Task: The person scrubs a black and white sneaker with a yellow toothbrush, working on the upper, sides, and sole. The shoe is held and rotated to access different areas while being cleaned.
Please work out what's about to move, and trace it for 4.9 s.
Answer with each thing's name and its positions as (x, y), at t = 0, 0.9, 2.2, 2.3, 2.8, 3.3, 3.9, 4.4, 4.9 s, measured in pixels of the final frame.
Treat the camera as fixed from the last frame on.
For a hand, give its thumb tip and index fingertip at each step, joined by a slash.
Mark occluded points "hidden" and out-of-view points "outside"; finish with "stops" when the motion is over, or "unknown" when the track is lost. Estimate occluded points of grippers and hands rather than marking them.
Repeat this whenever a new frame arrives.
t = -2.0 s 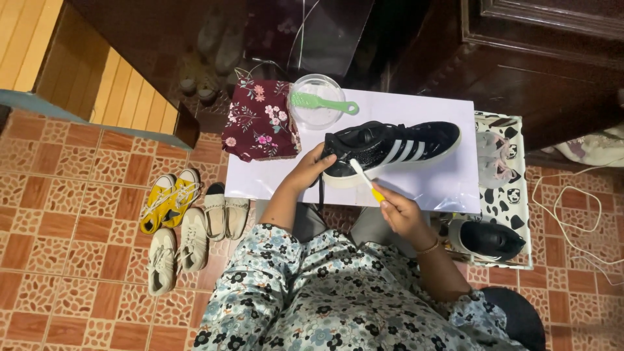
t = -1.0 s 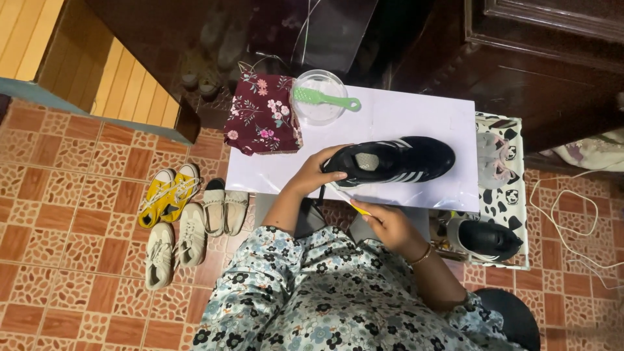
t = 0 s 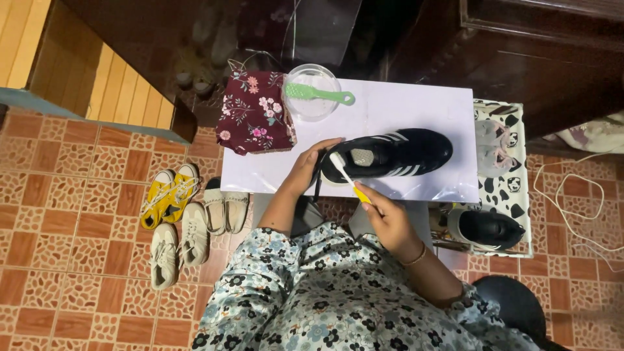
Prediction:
black sneaker with white stripes: (386, 154) (393, 154) (371, 151) (370, 150) (369, 148) (368, 147) (369, 146) (375, 147) (378, 147)
yellow and white toothbrush: (354, 185) (356, 196) (375, 187) (371, 188) (381, 190) (409, 179) (411, 174) (359, 170) (338, 182)
left hand: (315, 148)/(341, 138) (326, 155)/(342, 135) (328, 155)/(317, 142) (328, 152)/(317, 141) (329, 149)/(315, 140) (327, 149)/(315, 141) (328, 150)/(315, 143) (319, 140)/(312, 142) (310, 142)/(313, 143)
right hand: (365, 203)/(355, 182) (365, 210)/(357, 192) (377, 209)/(377, 188) (375, 212)/(373, 191) (381, 213)/(382, 191) (407, 202)/(412, 183) (408, 198)/(415, 178) (367, 193)/(365, 168) (345, 202)/(335, 178)

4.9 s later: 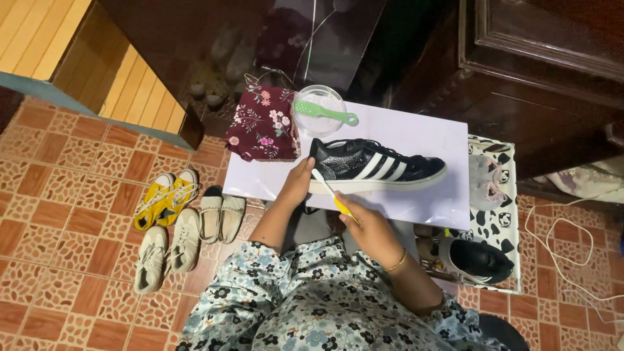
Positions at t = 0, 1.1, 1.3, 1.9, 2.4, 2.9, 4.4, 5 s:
black sneaker with white stripes: (374, 168) (377, 161) (378, 162) (375, 167) (391, 184) (384, 184) (379, 183) (384, 177)
yellow and white toothbrush: (334, 196) (332, 192) (334, 179) (341, 186) (397, 224) (408, 225) (425, 193) (414, 202)
left hand: (312, 156)/(314, 158) (336, 189)/(316, 154) (336, 190)/(317, 155) (335, 194)/(320, 156) (376, 217)/(364, 164) (379, 219)/(358, 170) (373, 213)/(353, 173) (383, 206)/(364, 162)
right hand: (340, 215)/(333, 191) (344, 213)/(334, 190) (348, 202)/(337, 182) (354, 204)/(344, 182) (408, 240)/(395, 218) (423, 240)/(417, 213) (424, 230)/(413, 206) (427, 225)/(424, 200)

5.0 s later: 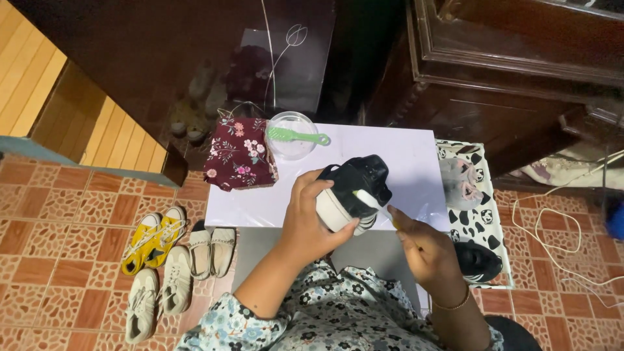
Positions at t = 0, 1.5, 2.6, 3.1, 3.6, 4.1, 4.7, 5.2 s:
black sneaker with white stripes: (351, 194) (332, 186) (344, 183) (344, 197) (343, 197) (343, 200) stops
yellow and white toothbrush: (386, 214) (342, 157) (400, 178) (400, 191) (376, 209) (412, 201) (402, 193) (386, 188)
left hand: (355, 222)/(330, 183) (307, 214)/(295, 179) (306, 219)/(301, 180) (303, 223)/(307, 203) (302, 220)/(307, 202) (297, 223)/(308, 209) stops
right hand: (401, 234)/(394, 211) (357, 170)/(347, 155) (402, 196)/(404, 175) (402, 211)/(402, 192) (378, 229)/(378, 212) (410, 218)/(413, 202) (406, 215)/(404, 198) (391, 213)/(389, 191)

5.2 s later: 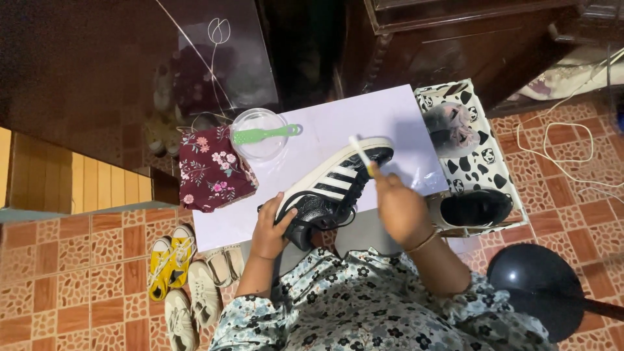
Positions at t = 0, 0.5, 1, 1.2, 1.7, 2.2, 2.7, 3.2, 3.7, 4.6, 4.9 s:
yellow and white toothbrush: (369, 164) (367, 177) (351, 205) (384, 171) (362, 200) (324, 195) (299, 197) (322, 204) (343, 182) (389, 161) (375, 165)
left hand: (293, 220)/(299, 210) (294, 219)/(298, 207) (297, 219)/(295, 202) (295, 218)/(293, 200) (295, 218)/(294, 201) (295, 220)/(297, 204) (298, 217)/(300, 206) (290, 215)/(299, 207) (291, 215)/(298, 205) (299, 222)/(294, 203) (295, 228)/(279, 201)
right hand: (380, 189)/(373, 166) (380, 201)/(372, 182) (368, 222)/(353, 207) (397, 189)/(387, 171) (380, 219)/(368, 204) (349, 216)/(332, 199) (328, 217)/(311, 202) (337, 220)/(328, 207) (361, 201)/(347, 184) (396, 183)/(394, 162) (385, 185)/(379, 166)

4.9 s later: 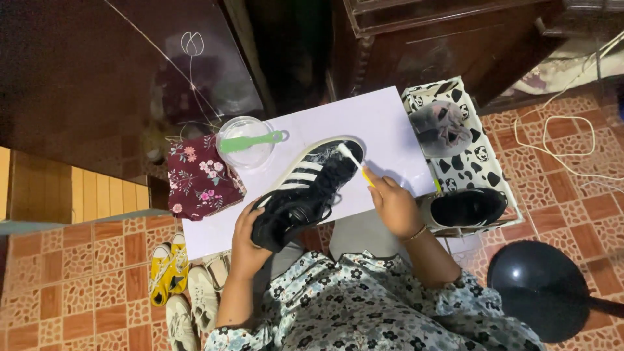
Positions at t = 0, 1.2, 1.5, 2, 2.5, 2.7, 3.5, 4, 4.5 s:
black sneaker with white stripes: (306, 188) (274, 201) (277, 198) (276, 197) (275, 198) (274, 198) (260, 197) (267, 203) (268, 198)
yellow and white toothbrush: (361, 169) (278, 153) (340, 149) (339, 193) (354, 187) (351, 189) (338, 184) (349, 177) (331, 199)
left hand: (281, 234)/(263, 208) (254, 244)/(225, 214) (253, 244)/(225, 213) (251, 240)/(223, 207) (251, 241)/(223, 207) (251, 239)/(224, 208) (217, 224)/(210, 213) (210, 218)/(221, 214) (210, 215)/(223, 219)
right hand: (371, 188)/(365, 169) (293, 163)/(283, 154) (350, 168)/(345, 151) (351, 211)/(342, 196) (362, 205)/(356, 187) (360, 206)/(353, 188) (351, 200)/(341, 183) (359, 193)/(348, 175) (345, 220)/(336, 203)

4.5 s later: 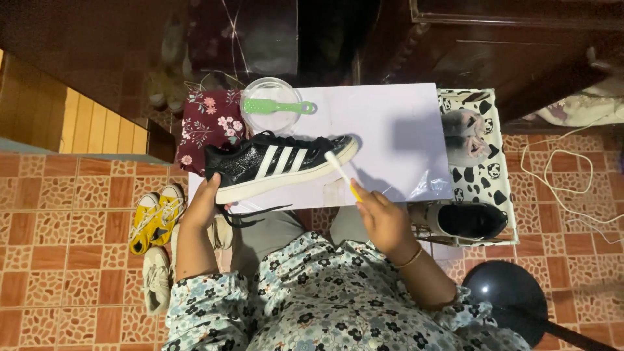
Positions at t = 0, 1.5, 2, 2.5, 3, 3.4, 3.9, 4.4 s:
black sneaker with white stripes: (278, 168) (330, 152) (322, 140) stops
yellow and white toothbrush: (349, 182) (337, 179) (328, 180) (321, 194) (376, 163) (407, 133) (379, 156) (324, 177)
left hand: (217, 174)/(227, 180) (291, 165)/(284, 157) (277, 161)/(289, 163) stops
right hand: (359, 206)/(354, 187) (340, 198)/(337, 180) (331, 198)/(326, 174) (331, 216)/(325, 197) (381, 183)/(377, 163) (413, 155)/(413, 133) (383, 177)/(380, 155) (335, 197)/(327, 180)

